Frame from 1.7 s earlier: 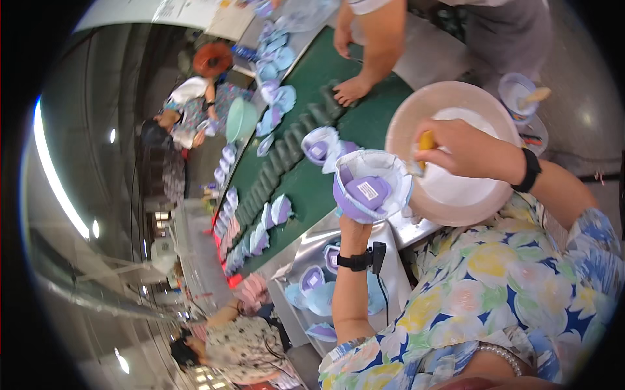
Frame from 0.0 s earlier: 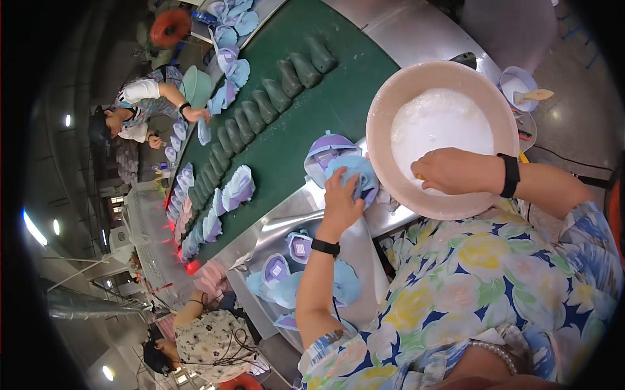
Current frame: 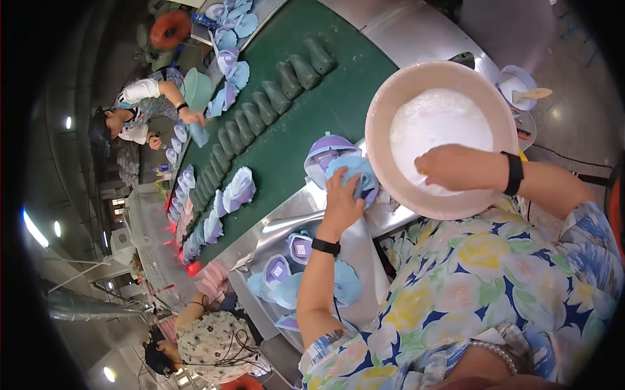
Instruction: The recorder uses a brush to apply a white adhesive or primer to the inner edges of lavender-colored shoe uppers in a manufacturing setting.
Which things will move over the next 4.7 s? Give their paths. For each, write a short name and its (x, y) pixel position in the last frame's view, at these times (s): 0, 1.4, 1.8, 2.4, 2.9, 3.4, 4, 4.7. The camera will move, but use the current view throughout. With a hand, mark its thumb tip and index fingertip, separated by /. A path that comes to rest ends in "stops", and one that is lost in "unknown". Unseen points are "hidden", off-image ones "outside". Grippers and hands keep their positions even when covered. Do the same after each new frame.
yellow-handled brush: (421, 175) (449, 108) (477, 102) (450, 112) (447, 130) (441, 104) (463, 121) (434, 140)
lavender and blue shoe upper: (353, 176) (348, 133) (373, 163) (395, 170) (385, 163) (349, 151) (249, 178) (249, 178)
lavender and blue shoe upper: (327, 157) (327, 157) (327, 157) (327, 157) (327, 157) (327, 157) (327, 157) (382, 181)
left hand: (358, 200)/(354, 175) (342, 157)/(310, 139) (345, 144)/(358, 131) (382, 151)/(393, 142) (354, 143)/(356, 128) (320, 150)/(317, 137) (280, 173)/(277, 177) (385, 202)/(382, 179)
right hand: (428, 176)/(425, 165) (450, 93)/(451, 100) (482, 111)/(478, 93) (448, 126)/(446, 112) (456, 143)/(451, 131) (439, 104)/(444, 94) (465, 107)/(469, 105) (437, 149)/(436, 138)

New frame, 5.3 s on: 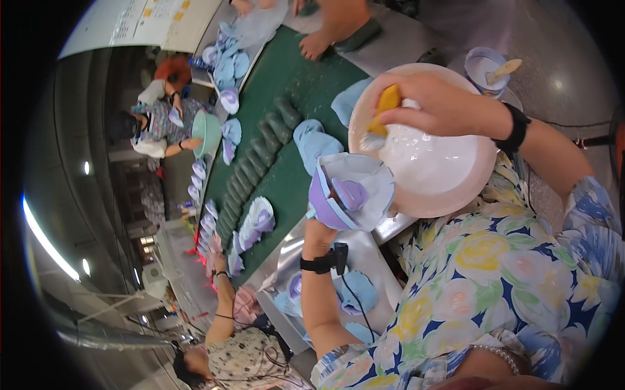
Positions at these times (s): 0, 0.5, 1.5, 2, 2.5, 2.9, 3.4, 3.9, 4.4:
yellow-handled brush: (382, 115) (407, 112) (424, 131) (393, 136) (398, 107) (424, 120) (439, 122) (418, 140) (432, 74)
lavender and blue shoe upper: (352, 191) (345, 160) (380, 193) (387, 187) (383, 176) (329, 169) (271, 206) (266, 202) (266, 202)
lavender and blue shoe upper: (320, 150) (320, 150) (320, 150) (320, 150) (320, 150) (320, 150) (320, 150) (320, 152) (363, 167)
left hand: (327, 194)/(328, 180) (353, 181)/(333, 168) (371, 176)/(375, 162) (382, 177)/(388, 163) (354, 160)/(362, 148) (310, 181)/(311, 171) (280, 208)/(273, 206) (318, 163)/(314, 146) (331, 161)/(339, 148)
right hand: (388, 120)/(386, 110) (402, 101)/(419, 99) (417, 142)/(406, 134) (399, 151)/(394, 135) (408, 119)/(402, 108) (439, 128)/(427, 119) (450, 115)/(445, 108) (421, 145)/(422, 137) (437, 79)/(431, 66)

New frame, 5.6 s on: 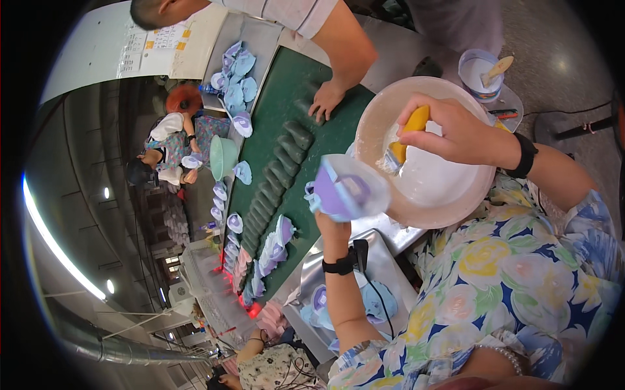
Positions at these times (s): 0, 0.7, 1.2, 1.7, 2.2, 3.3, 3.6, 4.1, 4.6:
yellow-handled brush: (404, 138) (392, 161) (392, 144) (379, 146) (422, 143) (407, 109) (400, 94) (415, 113) (423, 113)
lavender and blue shoe upper: (350, 187) (384, 207) (375, 203) (367, 191) (283, 224) (288, 225) stops
lavender and blue shoe upper: (311, 194) (311, 194) (311, 194) (311, 194) (311, 194) (343, 192) (363, 170) (362, 166) (356, 167)
left hand: (331, 189)/(328, 172) (374, 193)/(380, 179) (344, 194)/(345, 180) (337, 188)/(340, 174) (290, 228)/(285, 228) (319, 187)/(325, 172) (329, 175)/(332, 152) (350, 187)/(327, 170) (339, 172)/(325, 158)
right hand: (406, 142)/(407, 128) (396, 173)/(394, 158) (399, 157)/(395, 148) (386, 154)/(382, 141) (426, 128)/(424, 122) (411, 114)/(407, 105) (397, 97)/(404, 83) (409, 99)/(424, 93) (423, 112)/(427, 100)

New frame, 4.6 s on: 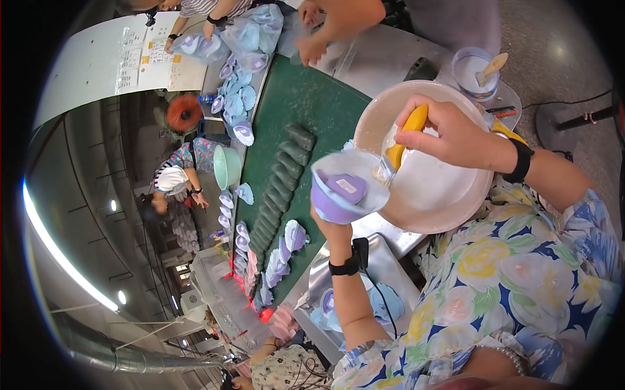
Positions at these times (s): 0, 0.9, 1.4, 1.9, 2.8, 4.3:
yellow-handled brush: (402, 140) (403, 140) (373, 163) (411, 152) (409, 168) (420, 118)
lavender and blue shoe upper: (350, 186) (379, 207) (372, 201) (298, 217) (301, 223) (301, 223)
lavender and blue shoe upper: (350, 145) (350, 145) (350, 145) (350, 145) (369, 207) (359, 165)
left hand: (335, 191)/(322, 177) (351, 195)/(356, 178) (343, 193)/(343, 176) (306, 222)/(298, 220) (368, 221)/(352, 213) (357, 189)/(328, 179)
right hand: (402, 141)/(406, 128) (398, 148)/(396, 134) (383, 173)/(379, 163) (413, 138)/(412, 132) (410, 177)/(408, 166) (413, 103)/(426, 106)

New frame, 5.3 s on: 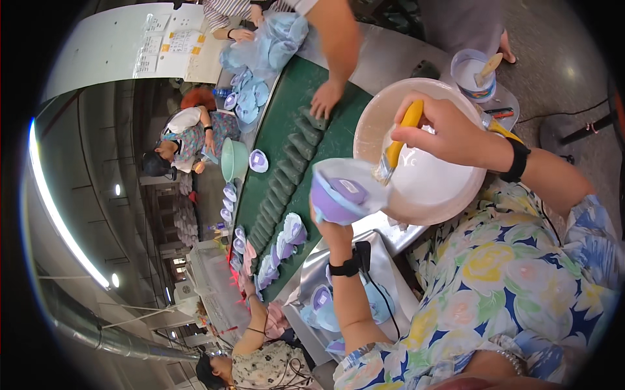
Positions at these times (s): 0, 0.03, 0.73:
yellow-handled brush: (399, 139) (400, 140) (382, 153)
lavender and blue shoe upper: (350, 190) (353, 195) (381, 210)
left hand: (346, 194)/(323, 181) (349, 195)/(332, 181) (375, 204)/(380, 189)
right hand: (398, 137)/(403, 127) (399, 140)/(402, 129) (379, 165)/(381, 149)

